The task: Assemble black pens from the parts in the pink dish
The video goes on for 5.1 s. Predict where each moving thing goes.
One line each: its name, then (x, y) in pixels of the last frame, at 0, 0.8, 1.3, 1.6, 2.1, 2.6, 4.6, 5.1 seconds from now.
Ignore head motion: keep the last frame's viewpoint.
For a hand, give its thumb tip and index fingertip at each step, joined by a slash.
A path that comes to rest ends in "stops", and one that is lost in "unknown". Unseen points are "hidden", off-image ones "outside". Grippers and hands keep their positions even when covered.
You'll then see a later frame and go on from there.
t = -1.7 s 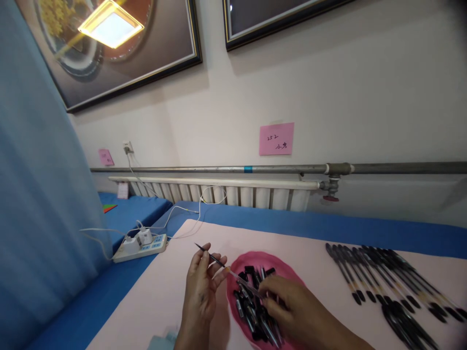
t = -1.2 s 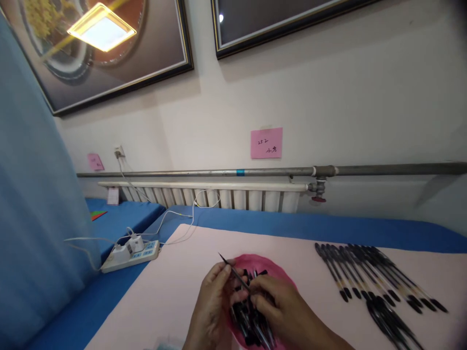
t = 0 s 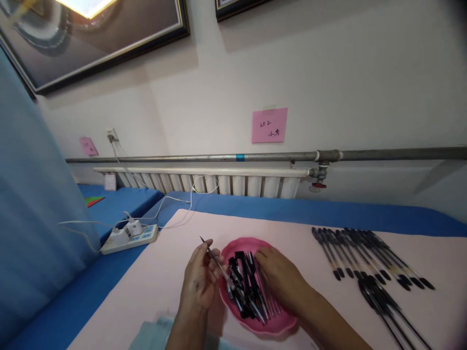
clear-barrelled pen: (217, 262) (250, 274) (248, 274) (242, 280) (229, 284) (221, 274) (227, 265) (228, 264)
black pen grip: hidden (260, 235) (253, 247) (247, 253) (227, 248) (216, 244) (217, 245) (221, 244)
left hand: (210, 243)/(211, 240) (251, 255)/(257, 262) (250, 255)/(254, 263) (248, 252)/(248, 263) (229, 247)/(236, 254) (219, 244)/(227, 246) stops
right hand: (260, 261)/(253, 266) (260, 234)/(259, 230) (254, 241)/(255, 239) (250, 248)/(251, 244) (248, 260)/(245, 263) (231, 306)/(224, 314) unknown

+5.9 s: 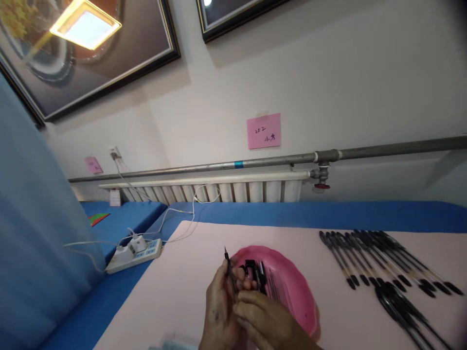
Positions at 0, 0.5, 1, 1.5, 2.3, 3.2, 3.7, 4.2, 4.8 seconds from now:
clear-barrelled pen: (233, 286) (233, 285) (211, 265) (213, 270) (213, 262) stops
black pen grip: (227, 259) (228, 261) (195, 254) (201, 254) (197, 248) stops
left hand: (232, 259)/(238, 261) (230, 259)/(238, 272) (202, 257)/(204, 250) (210, 260)/(211, 254) (209, 253)/(209, 242) (211, 255)/(212, 246) stops
right hand: (245, 319)/(229, 309) (242, 317)/(227, 318) (260, 280)/(253, 283) (276, 273)/(269, 279) (268, 306)/(264, 312) (260, 290)/(250, 288) (260, 279)/(257, 291) (255, 269)/(250, 275) (243, 270)/(241, 276)

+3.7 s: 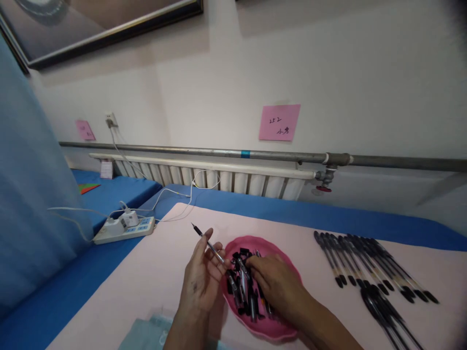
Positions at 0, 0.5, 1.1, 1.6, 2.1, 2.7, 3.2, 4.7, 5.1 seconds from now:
clear-barrelled pen: (212, 248) (211, 248) (210, 246) (211, 246) (232, 250) (236, 251) (237, 254) (235, 255) (227, 253)
black pen grip: (198, 230) (198, 231) (197, 231) (197, 231) (215, 237) (219, 239) (219, 241) (220, 240) (212, 236)
black pen end plug: hidden hidden hidden hidden (253, 261) (257, 262) (257, 265) (254, 270) (243, 271)
left hand: (209, 237)/(211, 230) (207, 237)/(210, 230) (207, 239)/(209, 231) (211, 239)/(210, 232) (232, 246)/(229, 236) (239, 249)/(235, 243) (239, 249)/(235, 247) (241, 248)/(236, 249) (229, 245)/(226, 240)
right hand: (255, 267)/(251, 278) (252, 258)/(245, 263) (238, 257)/(235, 262) (242, 251)/(239, 260) (253, 265)/(258, 270) (257, 267)/(257, 273) (254, 271)/(250, 260) (255, 273)/(252, 286) (257, 260)/(264, 280)

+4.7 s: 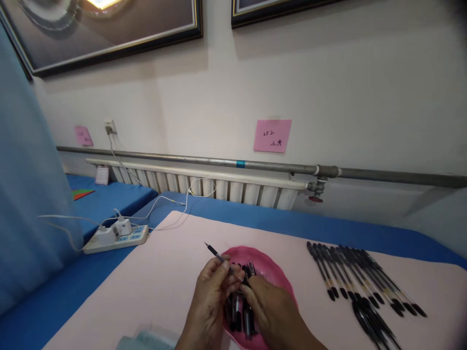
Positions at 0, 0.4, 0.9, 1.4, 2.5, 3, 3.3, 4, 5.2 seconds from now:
clear-barrelled pen: (227, 265) (219, 264) (211, 262) (213, 260) (206, 259) (206, 259) (230, 285) (251, 310) (249, 280)
black pen grip: (212, 250) (205, 246) (197, 246) (199, 244) (194, 243) (197, 243) (230, 253) (256, 274) (250, 269)
black pen end plug: (245, 282) (235, 282) (226, 278) (229, 280) (219, 279) (226, 302) (230, 317) (245, 344) hidden
silver pen tip cone: hidden hidden hidden hidden hidden hidden (251, 261) (259, 254) (252, 258)
left hand: (232, 259)/(228, 259) (221, 255)/(219, 251) (212, 256)/(210, 247) (217, 255)/(212, 246) (208, 253)/(207, 245) (210, 253)/(210, 247) (237, 272)/(241, 265) (259, 299)/(264, 286) (256, 272)/(253, 281)
right hand: (246, 285)/(243, 299) (249, 271)/(255, 292) (256, 268)/(261, 284) (251, 293)/(243, 297) (238, 284)/(235, 294) (235, 281)/(232, 289) (253, 257)/(250, 260) (259, 252)/(257, 250) (251, 255)/(253, 248)

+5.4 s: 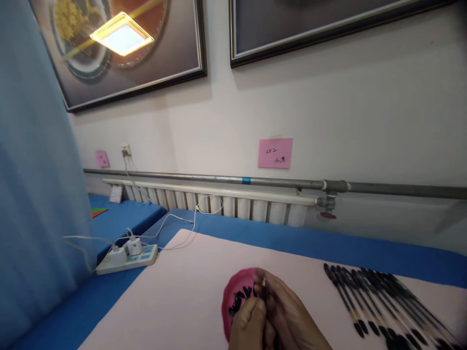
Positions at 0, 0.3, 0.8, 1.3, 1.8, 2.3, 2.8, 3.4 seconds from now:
clear-barrelled pen: (263, 306) (253, 298) (246, 303) (257, 309) (260, 308) (260, 314) (225, 301) (234, 319)
black pen grip: (263, 293) (254, 286) (247, 284) (259, 291) (261, 294) (260, 297) (222, 271) (245, 290)
black pen end plug: hidden hidden hidden (253, 338) (244, 338) (236, 337) (228, 337) outside
silver pen tip cone: (264, 282) (254, 276) (248, 274) (260, 280) (260, 283) (262, 287) (221, 260) (248, 279)
clear and black pen cap: hidden hidden hidden hidden hidden hidden (258, 320) (270, 272)
left hand: (264, 294)/(267, 308) (252, 285)/(259, 305) (251, 284)/(256, 303) (255, 289)/(257, 308) (265, 296)/(269, 313) (260, 300)/(272, 304) (225, 275)/(232, 278) (245, 294)/(246, 297)
right hand: (265, 272)/(258, 272) (268, 271)/(256, 276) (270, 272)/(256, 273) (266, 274)/(257, 277) (261, 280)/(259, 280) (260, 285)/(261, 287) (269, 307)/(264, 316) (281, 276)/(275, 275)

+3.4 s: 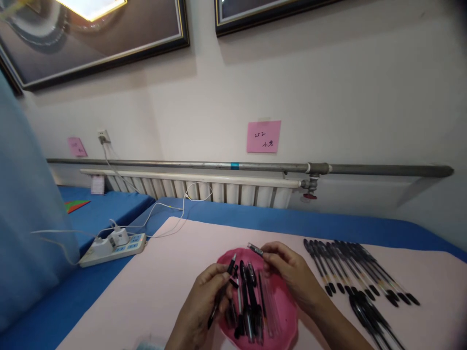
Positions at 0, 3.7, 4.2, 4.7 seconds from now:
clear-barrelled pen: (221, 294) outside stops
black pen end plug: (210, 322) outside stops
clear and black pen cap: (257, 250) (362, 324) stops
left hand: (231, 271)/(232, 273) (262, 287)/(251, 275) (252, 285)/(251, 294) (294, 313)/(285, 324)

